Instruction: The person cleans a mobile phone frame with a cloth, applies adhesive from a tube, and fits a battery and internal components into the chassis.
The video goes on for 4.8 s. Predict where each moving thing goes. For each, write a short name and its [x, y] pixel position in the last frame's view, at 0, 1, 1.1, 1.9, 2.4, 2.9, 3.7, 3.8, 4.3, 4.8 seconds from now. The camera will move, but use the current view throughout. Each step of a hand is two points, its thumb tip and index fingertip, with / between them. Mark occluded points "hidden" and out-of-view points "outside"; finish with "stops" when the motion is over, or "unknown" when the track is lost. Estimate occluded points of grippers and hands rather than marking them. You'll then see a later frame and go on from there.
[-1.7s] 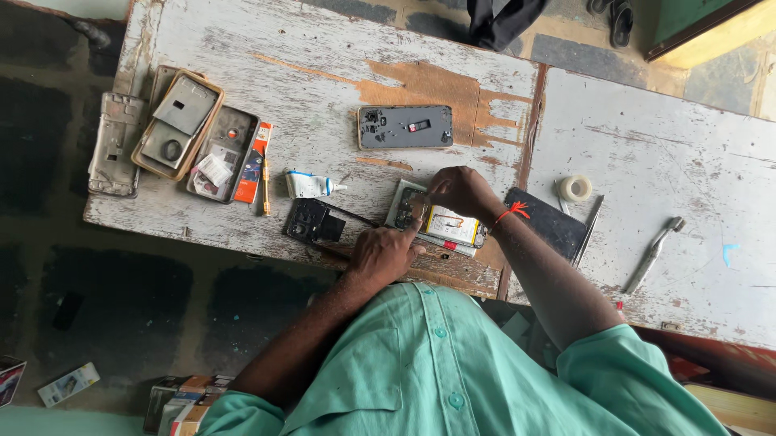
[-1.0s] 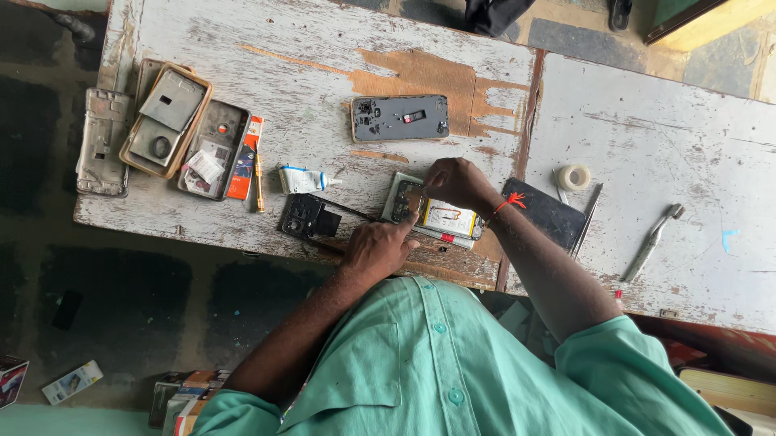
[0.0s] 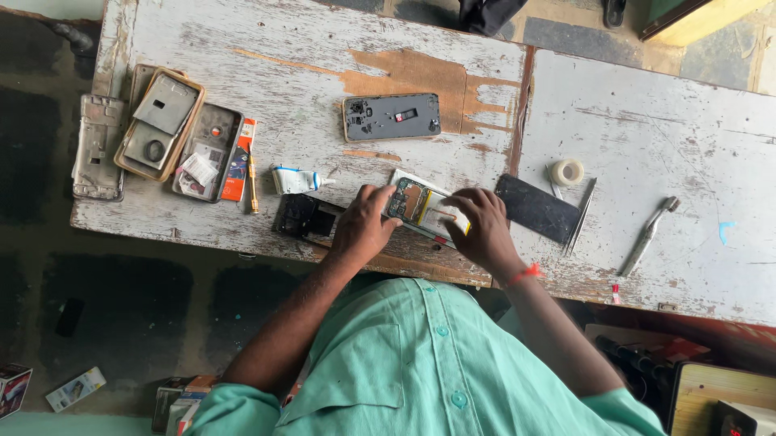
left hand: [399, 223]/[390, 186] [399, 222]/[392, 146] [399, 222]/[392, 146] [396, 220]/[393, 190] [398, 211]/[396, 192] [399, 224]/[394, 213] stops
right hand: [440, 228]/[445, 201] [409, 197]/[406, 193] [409, 198]/[407, 193] [438, 210]/[439, 205] [445, 252]/[436, 242] [410, 185]/[408, 180] [390, 186]/[394, 185] stops

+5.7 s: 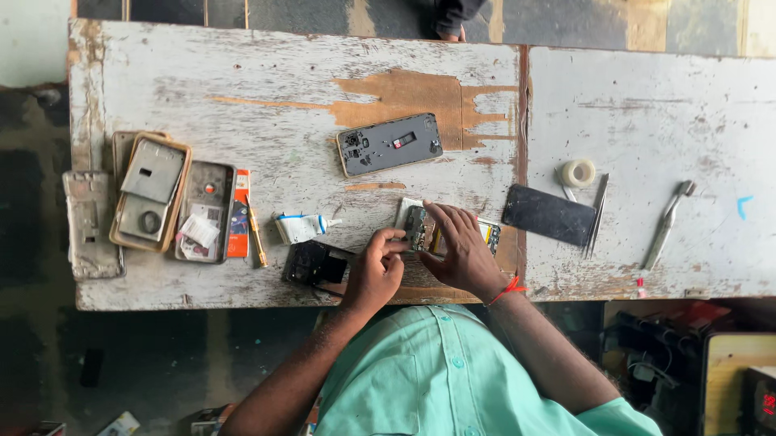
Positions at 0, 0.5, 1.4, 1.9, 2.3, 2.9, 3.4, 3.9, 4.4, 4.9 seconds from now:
open phone chassis with yellow-edged battery: [451, 233] [451, 232] [448, 234] [447, 236] [448, 232] [438, 245] stops
left hand: [396, 254]/[401, 232] [394, 252]/[409, 229] [381, 243]/[384, 222] [395, 257]/[400, 239] [397, 258]/[403, 239] [416, 242]/[410, 216] [424, 255]/[411, 209] [424, 254]/[420, 213] [423, 252]/[423, 220] [422, 252]/[422, 219]
right hand: [420, 257]/[428, 201] [423, 256]/[439, 200] [416, 261]/[425, 208] [413, 253]/[425, 208] [418, 256]/[426, 203] [442, 250]/[460, 218] [452, 210]/[447, 197] [451, 223]/[439, 206] [454, 224]/[429, 198] [455, 221]/[430, 199]

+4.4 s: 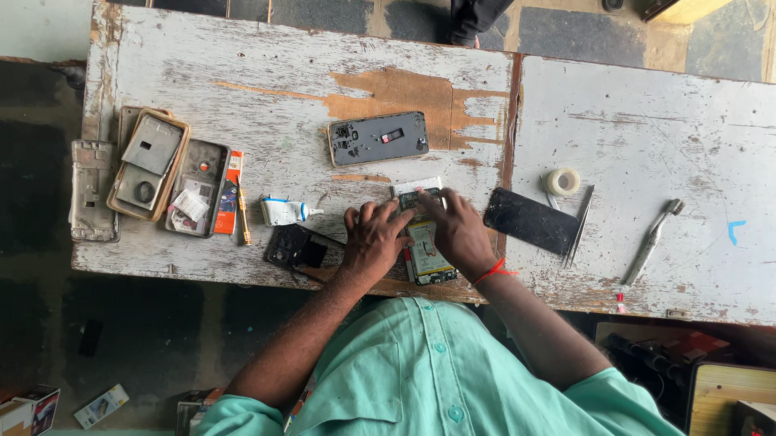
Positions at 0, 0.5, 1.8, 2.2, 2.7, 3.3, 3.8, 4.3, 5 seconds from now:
black plastic phone mid-frame: [313, 254] [313, 254] [313, 254] [313, 254] [313, 254] [313, 254] [313, 254] [313, 254] [311, 277]
left hand: [412, 244]/[413, 212] [411, 244]/[412, 211] [409, 239]/[407, 205] [413, 209]/[415, 186] [413, 184]/[406, 184] [410, 185]/[404, 186] [403, 189]/[399, 189] [410, 184]/[405, 183] [305, 252]/[300, 243]
right hand: [443, 218]/[419, 191] [444, 214]/[421, 192] [445, 217]/[427, 190] [443, 208]/[440, 191] [443, 211]/[445, 184] [440, 214]/[444, 183] [441, 212]/[447, 183] [443, 215]/[459, 184] [425, 246]/[426, 226]

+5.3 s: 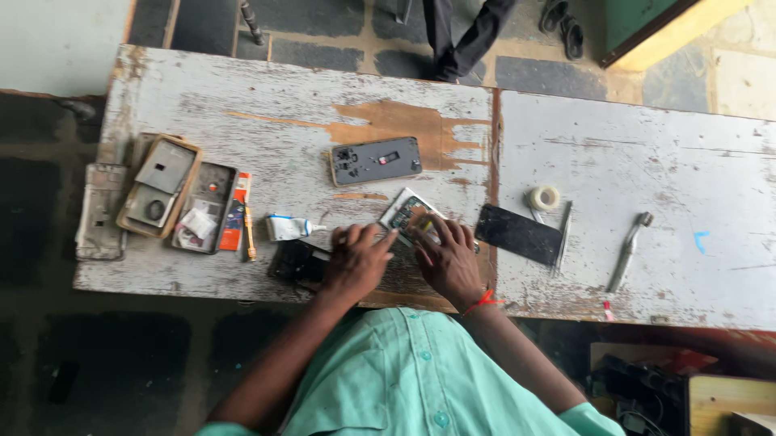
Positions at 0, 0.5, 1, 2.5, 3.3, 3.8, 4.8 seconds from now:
open phone chassis with yellow-edged battery: [424, 226] [426, 226] [431, 232] [433, 237] [435, 234] [434, 228] [442, 223]
left hand: [389, 257]/[395, 234] [385, 237]/[386, 212] [398, 223]/[395, 214] [398, 223]/[394, 214] [396, 218]/[391, 217] [392, 213]/[391, 209] [397, 243]/[401, 227]
right hand: [415, 250]/[413, 230] [425, 237]/[433, 209] [436, 204]/[424, 193] [407, 211]/[414, 202] [420, 206]/[424, 190] [430, 228]/[434, 205] [425, 248]/[421, 225]

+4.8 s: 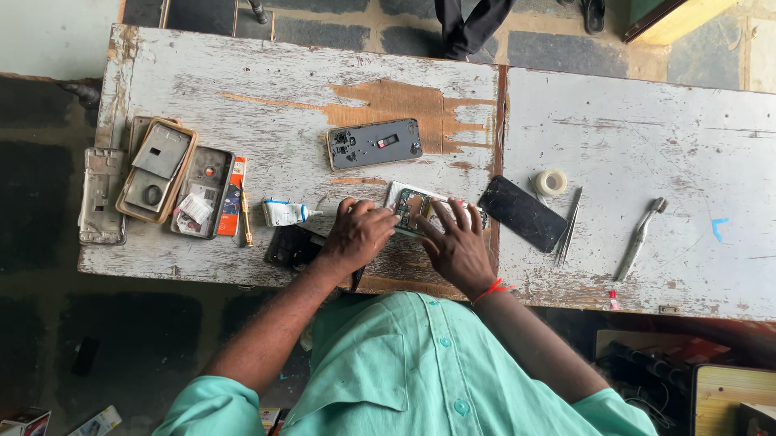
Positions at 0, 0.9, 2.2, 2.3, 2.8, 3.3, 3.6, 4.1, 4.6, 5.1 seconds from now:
black plastic phone mid-frame: [309, 254] [309, 254] [309, 254] [309, 254] [309, 254] [309, 254] [328, 258] [339, 259] [414, 257] [408, 267]
left hand: [392, 234]/[396, 218] [399, 214]/[391, 215] [413, 223]/[418, 204] [411, 231]/[417, 209] [411, 232]/[415, 210] [384, 222]/[385, 204] [290, 249]/[279, 240] [301, 265]/[290, 252] [370, 261]/[367, 253] [363, 268]/[353, 262]
right hand: [421, 240]/[416, 216] [435, 246]/[433, 205] [438, 241]/[427, 211] [439, 242]/[439, 206] [430, 243]/[423, 218] [415, 247]/[417, 239] [370, 259]/[375, 249] [372, 244]/[373, 241] [457, 236]/[455, 231] [451, 223]/[451, 220]

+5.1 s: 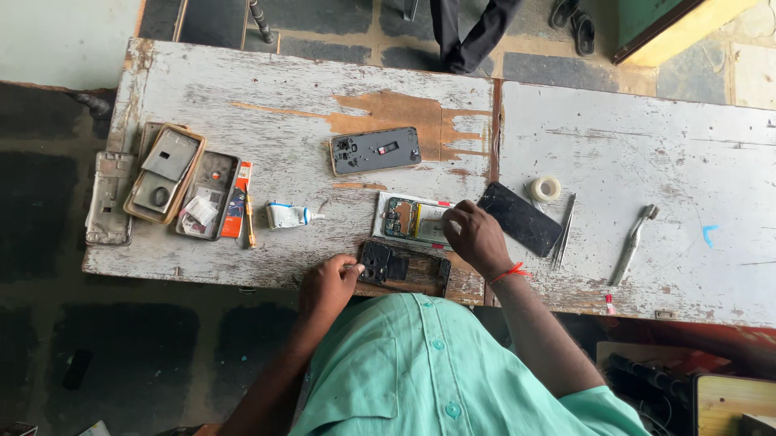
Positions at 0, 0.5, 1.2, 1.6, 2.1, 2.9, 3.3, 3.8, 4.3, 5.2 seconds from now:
left hand: [359, 269]/[350, 263] [395, 252]/[391, 246] [419, 233]/[421, 225] [419, 232]/[424, 237] [413, 241]/[418, 244] [397, 249]/[394, 234] [408, 256]/[401, 233] [413, 260]/[406, 232] [414, 261]/[409, 228] [367, 257]/[361, 255]
right hand: [445, 225]/[446, 221] [447, 235]/[446, 229] [447, 245]/[446, 239] [438, 257]/[439, 246] [431, 253]/[428, 244] [427, 230]/[431, 232] [428, 229]/[432, 232] [429, 228]/[434, 239] [427, 229]/[431, 234] [452, 306]/[444, 292]

